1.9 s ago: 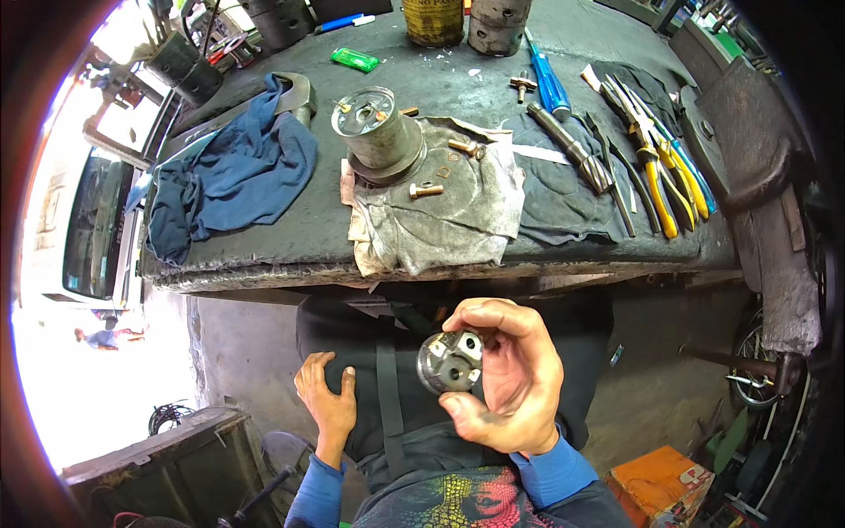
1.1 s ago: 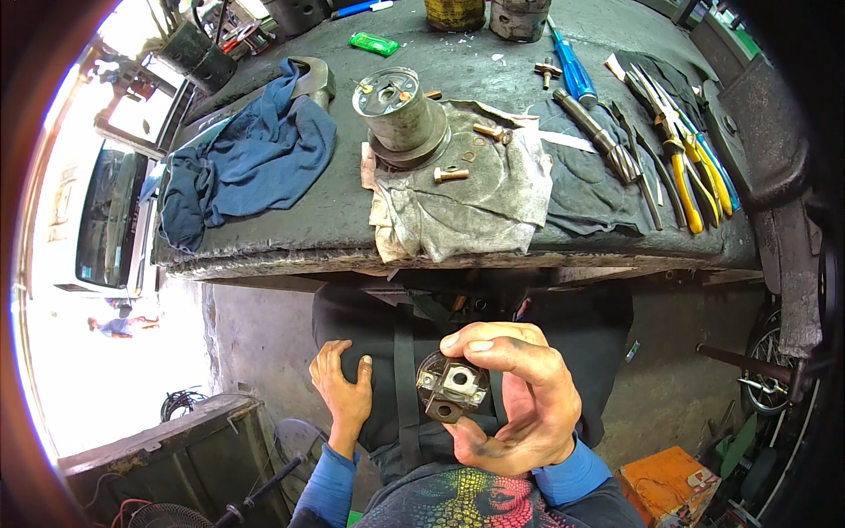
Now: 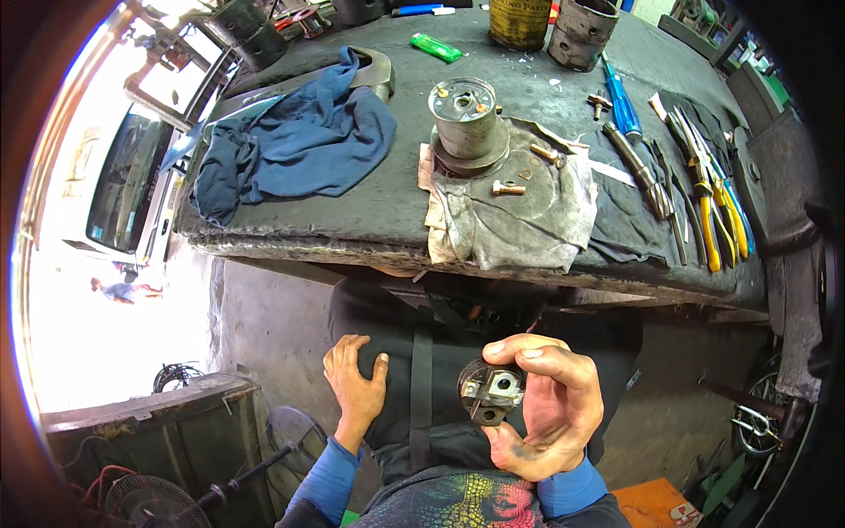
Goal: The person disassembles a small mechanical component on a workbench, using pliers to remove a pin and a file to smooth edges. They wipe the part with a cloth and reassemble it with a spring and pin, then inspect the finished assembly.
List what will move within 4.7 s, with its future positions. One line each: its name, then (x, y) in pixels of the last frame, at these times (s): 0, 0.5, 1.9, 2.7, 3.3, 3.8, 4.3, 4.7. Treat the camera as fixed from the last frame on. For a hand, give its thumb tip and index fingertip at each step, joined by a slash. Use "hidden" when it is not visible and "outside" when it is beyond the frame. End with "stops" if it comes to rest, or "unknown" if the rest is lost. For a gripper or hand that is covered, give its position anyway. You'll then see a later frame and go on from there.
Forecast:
round black solenoid cap with holes: (491, 391) (493, 387) (580, 214) (565, 206) stops
yellow and black needle-nose pliers: (714, 189) (714, 189) (714, 189) (714, 189) (713, 173) (812, 262) (621, 373) (636, 358)
left hand: (382, 360)/(367, 341) (384, 361)/(368, 342) (385, 361)/(368, 344) (385, 257)/(334, 207) (500, 139)/(430, 58) (549, 118)/outside (564, 401)/(580, 319) (572, 379)/(573, 331)
right hand: (478, 430)/(519, 355) (484, 428)/(521, 351) (558, 247)/(604, 190) (703, 232)/(727, 224) (716, 189)/(730, 203) (790, 311)/(812, 331) (651, 406)/(670, 393) (694, 336)/(678, 209)

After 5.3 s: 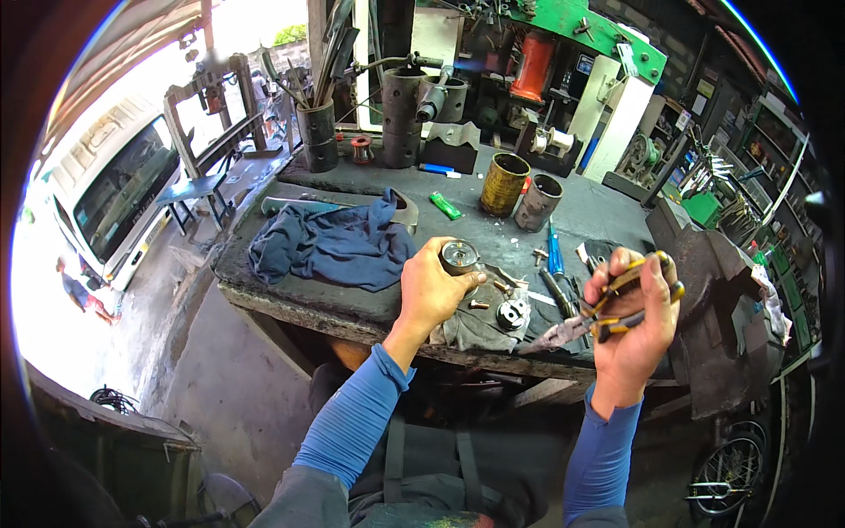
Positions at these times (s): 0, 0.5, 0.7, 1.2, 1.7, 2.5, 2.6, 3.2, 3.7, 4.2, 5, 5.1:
cylindrical metal solenoid body: (458, 261) (433, 283) (441, 306) (465, 319) (476, 321) (483, 328) (483, 328) (484, 326) (481, 318) stops
yellow and black needle-nose pliers: (601, 317) (604, 377) (599, 385) (613, 337) (531, 251) (517, 251) (515, 253) (523, 259) (520, 242) (499, 238) (493, 242) (480, 248)
left hand: (483, 278)/(453, 243) (440, 280)/(446, 240) (437, 306)/(456, 260) (483, 351)/(480, 299) (490, 349)/(475, 305) (494, 351)/(477, 309) (494, 351)/(477, 309) (497, 351)/(482, 312) (488, 343)/(475, 312) stops
right hand: (658, 257)/(643, 263) (659, 344)/(642, 332) (658, 351)/(643, 335) (687, 300)/(656, 278) (598, 166)/(536, 168) (556, 154)/(507, 169) (551, 158)/(506, 173) (585, 180)/(514, 170) (599, 165)/(512, 158) (574, 149)/(482, 168) (556, 141)/(481, 179) (539, 144)/(463, 186)

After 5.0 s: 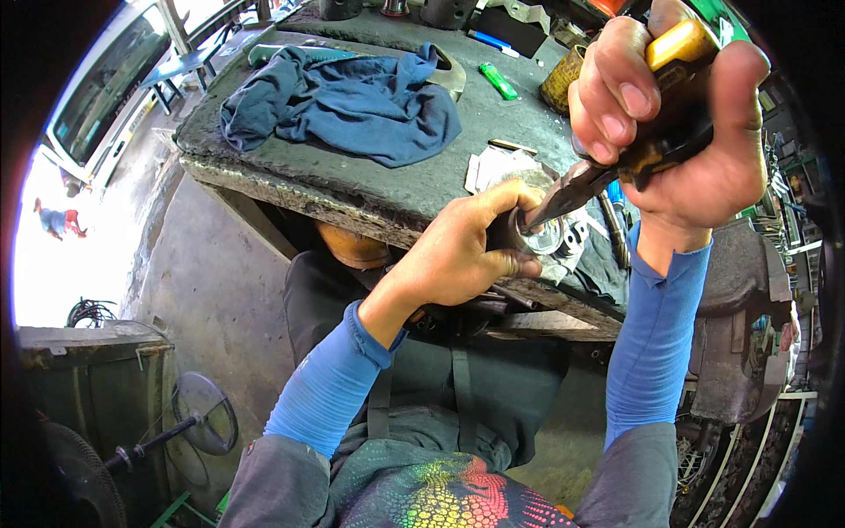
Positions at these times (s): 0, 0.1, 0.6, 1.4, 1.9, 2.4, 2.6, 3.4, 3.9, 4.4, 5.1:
cylindrical metal solenoid body: (531, 231) (531, 230) (529, 231) (529, 229) (530, 229) (531, 226) (526, 220) (521, 221) (523, 221) (523, 221) (533, 130)
yellow and black needle-nose pliers: (623, 148) (623, 150) (674, 165) (651, 173) (644, 165) (680, 159) (664, 161) (646, 146) (635, 136) (641, 135) (668, 191)
left hand: (529, 270)/(530, 225) (527, 270)/(529, 225) (527, 276)/(560, 206) (521, 267)/(562, 208) (529, 275)/(558, 207) (525, 273)/(562, 209) (518, 269)/(556, 203) (511, 276)/(543, 201) (515, 273)/(551, 203) (517, 272)/(548, 202) (530, 174)/(526, 88)

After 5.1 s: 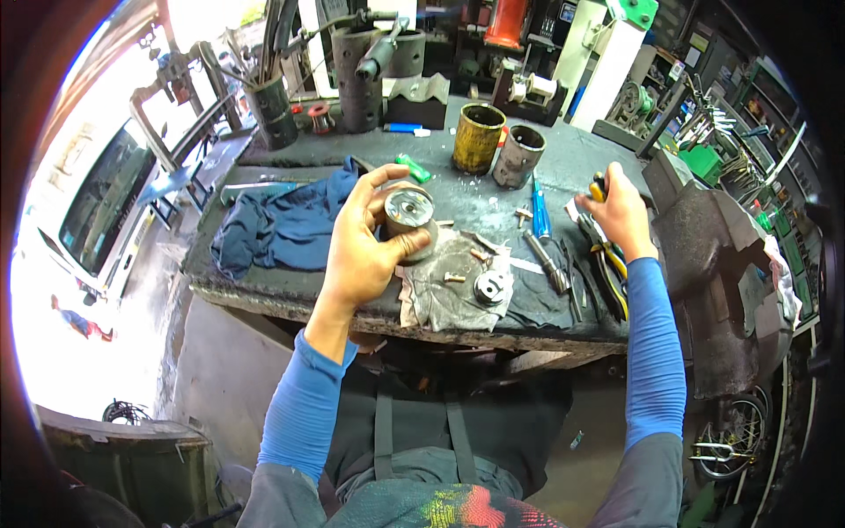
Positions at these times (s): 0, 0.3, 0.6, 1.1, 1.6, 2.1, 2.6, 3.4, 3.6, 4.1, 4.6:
cylindrical metal solenoid body: (409, 218) (398, 181) (396, 188) stops
yellow and black needle-nose pliers: (598, 195) (593, 212) (603, 223) stops
small plunger pin with copper contact plate: (523, 215) (523, 215) (523, 215) (523, 215) (523, 215) (523, 215) (523, 215) (523, 215) (523, 215) (528, 222) (517, 307)
left hand: (432, 247)/(409, 177) (415, 192)/(392, 143) (410, 199)/(391, 154) (333, 198)/(325, 181) (352, 222)/(341, 193) (341, 223)/(327, 192) (361, 230)/(342, 197) (513, 207)/(515, 199) (507, 205)/(518, 198) (515, 221)/(531, 209) (485, 322)/(492, 322)
right hand: (576, 194)/(606, 185) (597, 212)/(609, 204) (636, 311)/(636, 300) (562, 414)/(564, 410) (621, 420)/(613, 418) (515, 366)/(520, 359) (463, 370)/(476, 349) (467, 399)/(460, 397) (482, 401)/(476, 398) (562, 389)/(554, 370) (523, 329)/(531, 308)

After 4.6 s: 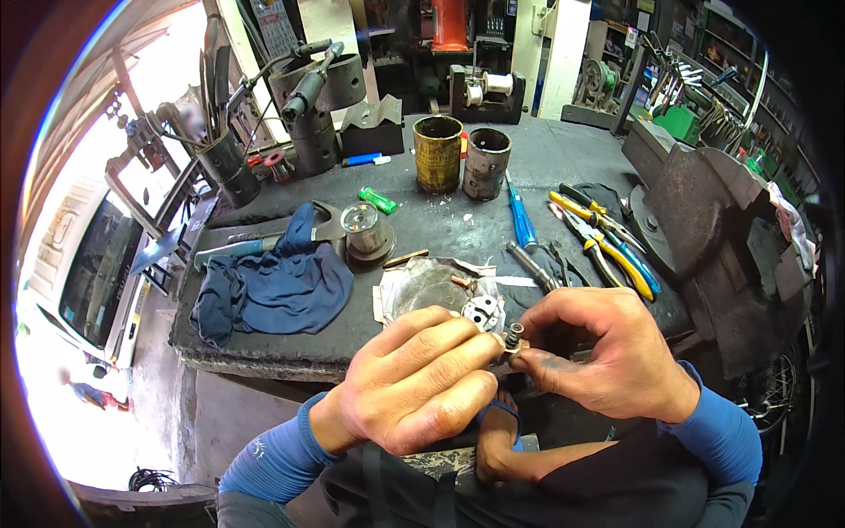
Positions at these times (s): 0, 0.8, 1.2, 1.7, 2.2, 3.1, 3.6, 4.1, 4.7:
blue cloth rag: (273, 288) (273, 288) (273, 288) (273, 288) (273, 288) (273, 288) (274, 290) (205, 314) (270, 293)
small plunger pin with copper contact plate: (511, 342) (445, 369) (374, 344) (425, 262) (438, 250) (455, 233) stops
left hand: (476, 366)/(478, 371) (441, 378)/(440, 352) (362, 339)/(371, 323) (420, 257)/(421, 249) (465, 235)/(462, 231) (260, 263)/(277, 251) (177, 296)/(177, 287) (197, 297)/(200, 248) (170, 311)/(183, 306)
right hand: (520, 368)/(526, 341) (458, 403)/(463, 363) (476, 290)/(480, 267) (477, 223)/(476, 207) (519, 255)/(519, 248) (495, 270)/(494, 255) (445, 301)/(437, 290) (192, 247)/(188, 235) (202, 400)/(182, 329)

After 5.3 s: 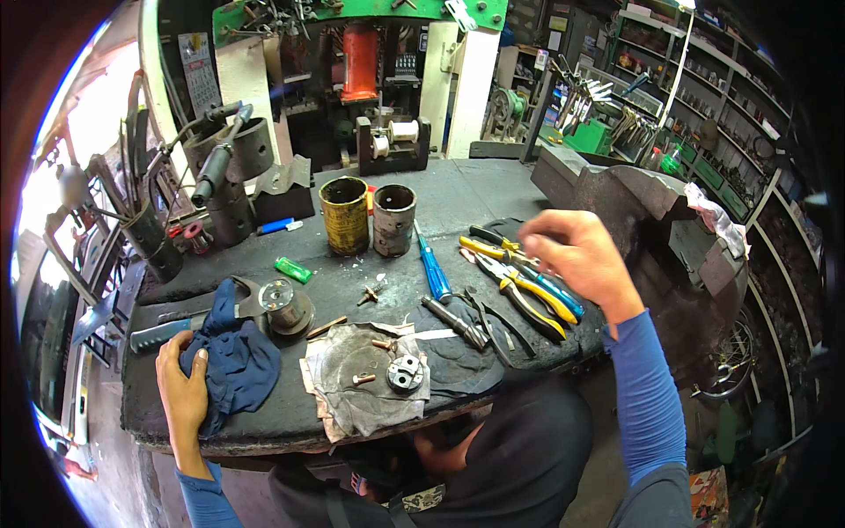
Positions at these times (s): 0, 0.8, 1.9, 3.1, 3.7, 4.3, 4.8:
thin dark metal file: (492, 339) (494, 334) (442, 310) (419, 208) (403, 256) (352, 177) (347, 193)
left hand: (199, 356)/(187, 337) (203, 357)/(194, 345) (209, 358)/(199, 344) (178, 297)/(145, 281) (221, 179)/(208, 180) (222, 335)/(212, 325) (229, 338)/(215, 322)
right hand: (525, 244)/(521, 241) (499, 356)/(498, 323) (464, 338)/(468, 326) (438, 225)/(430, 213) (437, 270)/(423, 251) (365, 165)/(363, 165) (360, 191)/(356, 194)

